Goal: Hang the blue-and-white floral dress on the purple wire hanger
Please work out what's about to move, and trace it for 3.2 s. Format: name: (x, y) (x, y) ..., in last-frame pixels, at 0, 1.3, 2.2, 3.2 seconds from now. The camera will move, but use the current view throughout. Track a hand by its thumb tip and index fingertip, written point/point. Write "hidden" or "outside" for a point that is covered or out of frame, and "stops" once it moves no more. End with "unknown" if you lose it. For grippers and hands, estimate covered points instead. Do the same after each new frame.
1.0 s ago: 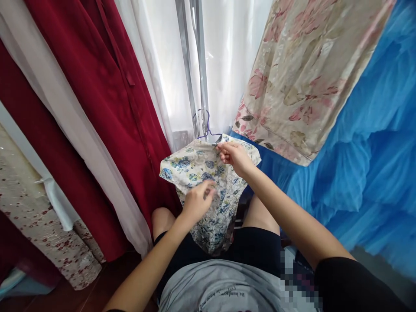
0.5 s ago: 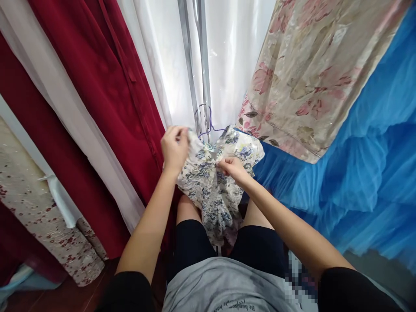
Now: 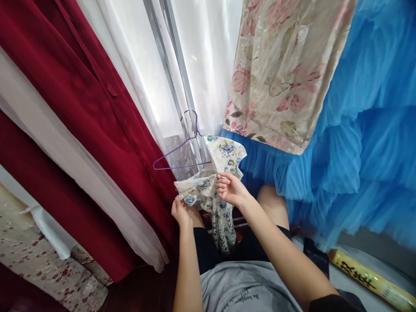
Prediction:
blue-and-white floral dress: (216, 191) (227, 220) (213, 187) (213, 195)
left hand: (181, 197)/(185, 199) (185, 211)/(182, 211) (186, 150)/(188, 148) (157, 177)/(160, 178)
right hand: (219, 175)/(222, 178) (240, 197)/(245, 197) (235, 153)/(232, 141) (240, 141)/(234, 149)

